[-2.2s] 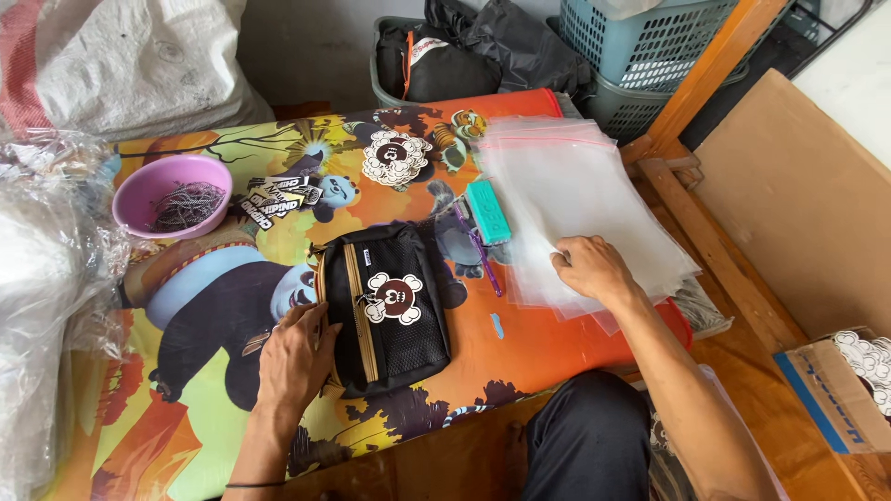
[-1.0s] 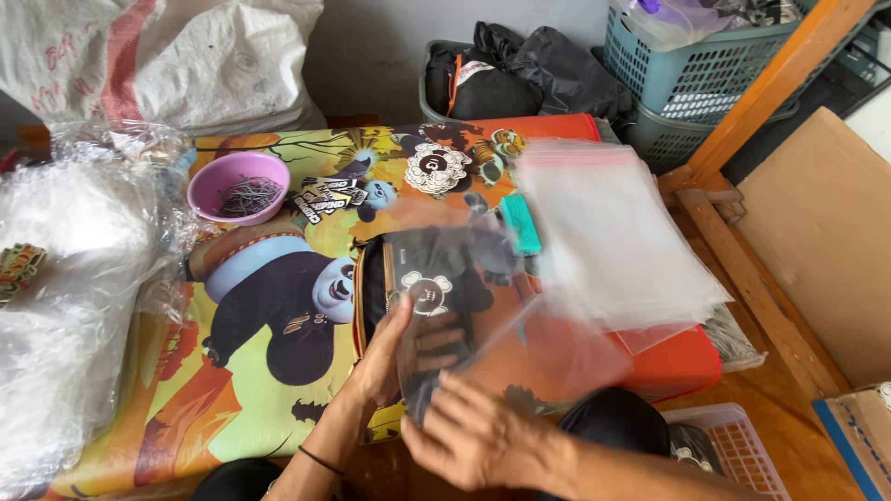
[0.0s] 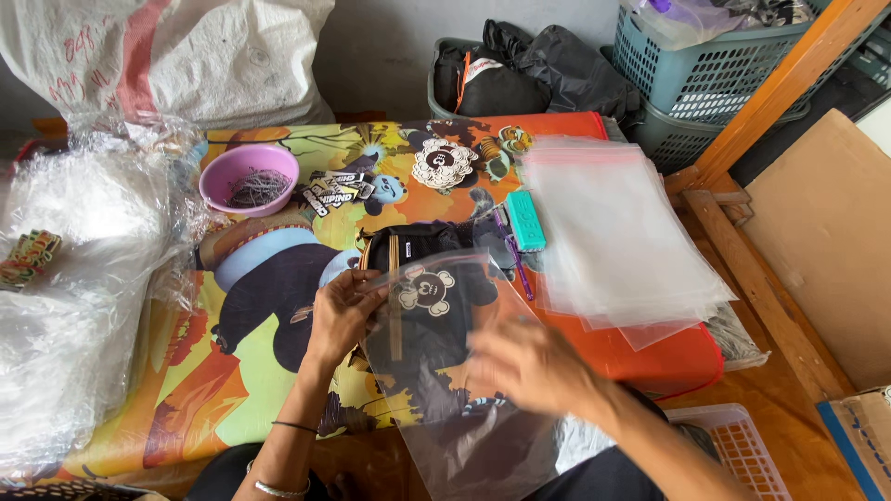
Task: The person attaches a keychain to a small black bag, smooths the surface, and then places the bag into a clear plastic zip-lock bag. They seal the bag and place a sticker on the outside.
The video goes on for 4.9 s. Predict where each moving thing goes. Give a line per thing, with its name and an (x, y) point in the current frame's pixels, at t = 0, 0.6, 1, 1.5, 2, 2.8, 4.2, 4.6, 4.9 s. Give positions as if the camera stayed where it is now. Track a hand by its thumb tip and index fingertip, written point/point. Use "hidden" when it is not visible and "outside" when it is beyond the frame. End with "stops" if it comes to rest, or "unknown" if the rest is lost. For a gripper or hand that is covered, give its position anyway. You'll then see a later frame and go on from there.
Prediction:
clear plastic zip-lock bag: (466, 376) (438, 350) (437, 349) (430, 354) (423, 345) (436, 324) (490, 312) (469, 307) (453, 273)
left hand: (383, 290)/(381, 278) (369, 304)/(372, 296) (365, 307)/(365, 298) (355, 312)/(352, 313) (361, 327)/(351, 284) (393, 312)/(363, 290) (408, 417)/(457, 375) (389, 390)/(401, 371) (295, 221)/(246, 180)
right hand: (474, 364)/(469, 341) (456, 290)/(452, 281) (466, 291)/(471, 291) (496, 295)/(508, 302) (504, 270)/(499, 274) (529, 265)/(533, 274) (606, 246)/(607, 260) (602, 242)/(608, 254) (585, 355)/(582, 359)

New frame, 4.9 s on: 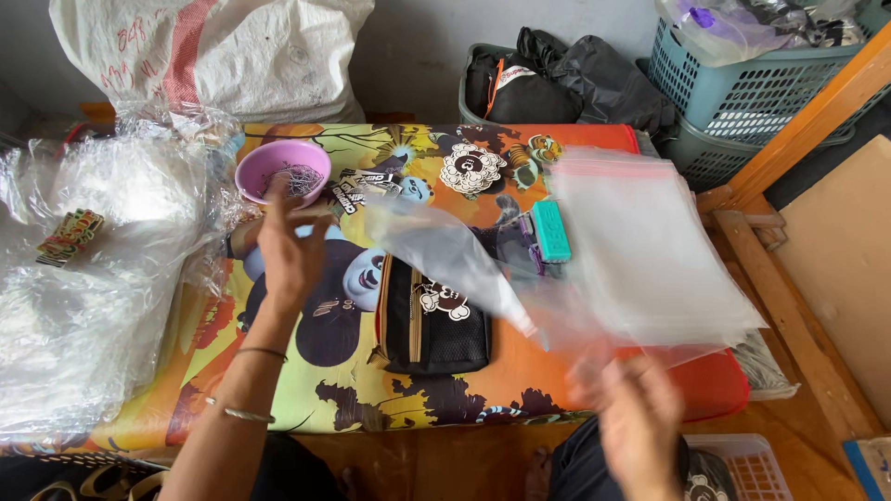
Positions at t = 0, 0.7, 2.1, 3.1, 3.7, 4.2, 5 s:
small black bag with tan zippers and bear tag: (436, 302) (436, 302) (436, 302) (436, 302) (437, 287) (483, 304) (576, 446)
clear plastic zip-lock bag: (480, 278) (447, 324) (432, 274) (420, 280) (420, 271) (425, 275) (440, 285)
left hand: (328, 217)/(286, 174) (407, 367)/(408, 334) (418, 354)/(408, 361) (397, 325)/(390, 322) (382, 320)/(396, 297) (376, 320)/(397, 288) (393, 359)/(437, 312)
right hand: (610, 372)/(607, 376) (501, 336)/(518, 305) (513, 314)/(521, 289) (480, 343)/(497, 294) (440, 276)/(472, 275) (496, 285)/(503, 258) (655, 449)/(634, 400)

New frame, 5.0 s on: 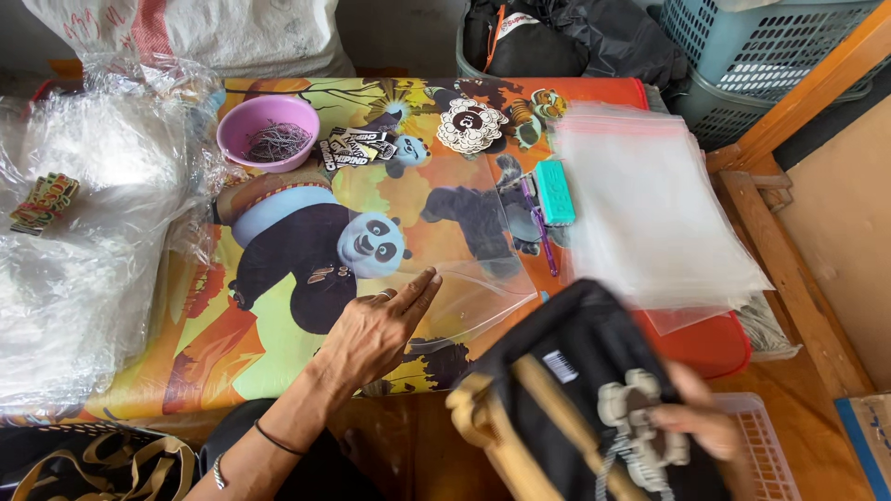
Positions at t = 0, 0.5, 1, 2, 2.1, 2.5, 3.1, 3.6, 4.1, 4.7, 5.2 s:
small black bag with tan zippers and bear tag: (578, 411) (488, 415) (485, 403) (452, 349) (452, 351) (441, 345) (445, 338) (441, 288) (442, 252) (441, 227) (436, 233)
clear plastic zip-lock bag: (439, 250) (435, 248) (419, 241) (410, 251) (414, 250) (412, 246) (434, 268) (437, 273) (443, 262) (444, 257) (435, 264)
left hand: (390, 327)/(435, 279) (372, 329)/(431, 306) (360, 337)/(417, 309) (372, 352)/(435, 325) (387, 351)/(431, 313) (446, 310)/(464, 276) (463, 339)/(483, 302) (372, 331)/(368, 290) (373, 332)/(365, 289) (364, 332)/(369, 292) (409, 273)/(383, 224)
right hand: (656, 411)/(635, 363) (515, 383)/(493, 355) (510, 377)/(493, 344) (474, 370)/(513, 329) (465, 457)/(487, 368) (476, 417)/(450, 396) (465, 416)/(449, 380) (449, 351)/(435, 322) (447, 338)/(417, 296) (451, 311)/(421, 273) (445, 301)/(427, 271)

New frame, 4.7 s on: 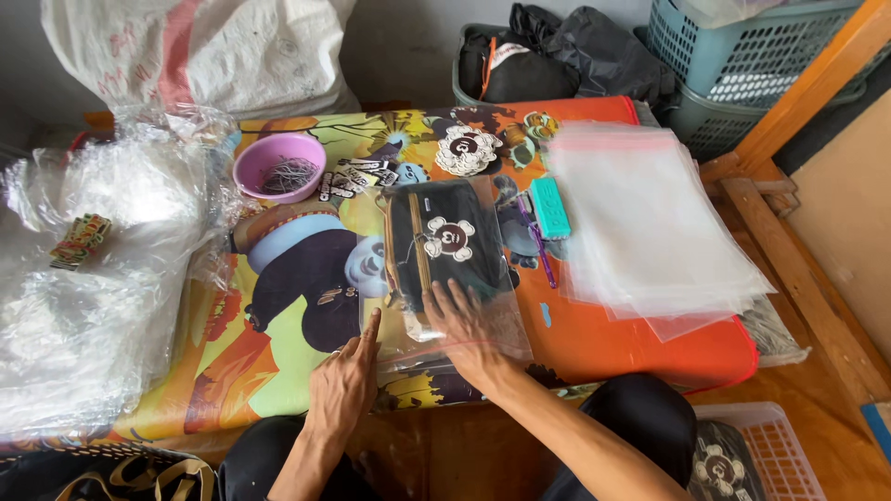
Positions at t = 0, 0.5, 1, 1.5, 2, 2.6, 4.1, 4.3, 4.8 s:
small black bag with tan zippers and bear tag: (443, 248) (436, 253) (436, 253) (436, 253) (437, 252) (436, 271) stops
clear plastic zip-lock bag: (445, 276) (437, 282) (437, 282) (437, 282) (437, 279) (436, 299) stops
teal rectangular block: (550, 207) (550, 207) (550, 207) (550, 207) (550, 207) (550, 207) (545, 199) (513, 178) (481, 193)
left hand: (371, 350)/(375, 311) (409, 289)/(383, 244) (450, 287)/(422, 235) (441, 249)/(408, 206) (376, 217)/(360, 194) (437, 286)/(411, 241) (436, 388)/(399, 321) (446, 390)/(418, 322) (448, 392)/(414, 325)
right hand: (456, 329)/(425, 292) (444, 314)/(426, 287) (458, 270)/(464, 231) (458, 243)/(464, 217) (483, 236)/(479, 211) (483, 256)/(485, 218) (541, 214)/(561, 196) (519, 203)/(526, 168) (495, 216)/(494, 185)

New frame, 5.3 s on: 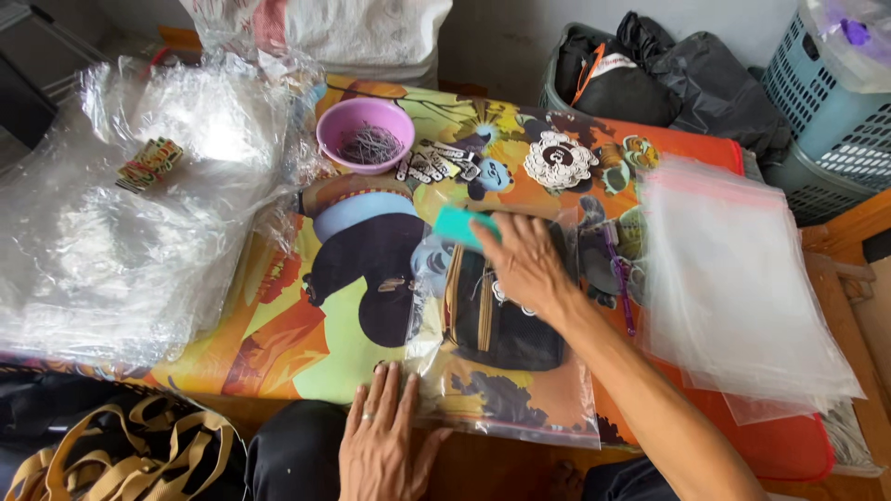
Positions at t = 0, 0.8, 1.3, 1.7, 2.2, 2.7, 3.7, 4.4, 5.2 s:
teal rectangular block: (471, 230) (470, 385) (596, 319) (580, 224) (539, 262) (549, 395) (670, 293) stops
left hand: (451, 430)/(412, 372) (399, 416)/(383, 404) (493, 406)/(465, 357) (542, 402)/(517, 337) (545, 404)/(517, 337) (471, 372)/(468, 324) (506, 390)/(509, 326) (464, 436)/(459, 371) (426, 423)/(441, 410)
right hand: (508, 249)/(473, 218) (508, 401)/(475, 380) (606, 357)/(609, 310) (580, 250)/(590, 224) (556, 288)/(546, 255) (597, 406)/(556, 384) (629, 294)/(621, 274) (559, 354)/(567, 345) (585, 438)/(580, 438)

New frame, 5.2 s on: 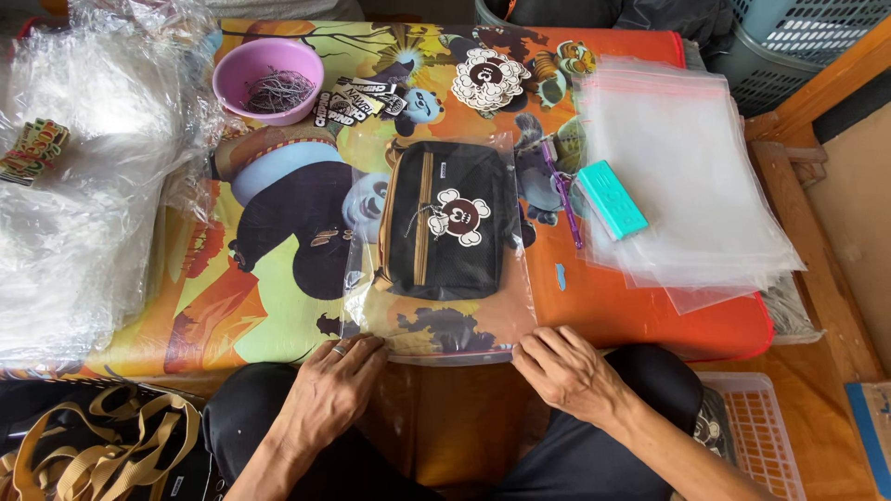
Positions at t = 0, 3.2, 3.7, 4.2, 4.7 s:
clear plastic zip-lock bag: (440, 250) hidden (456, 263) (440, 258) (447, 256)
black and white lettered sticker: hidden (350, 112) (369, 112) (432, 134) (518, 351)
right hand: (525, 351)/(522, 352) (355, 129)/(359, 121) (377, 121)/(381, 112) (444, 135)/(449, 131) (527, 370)/(529, 353)

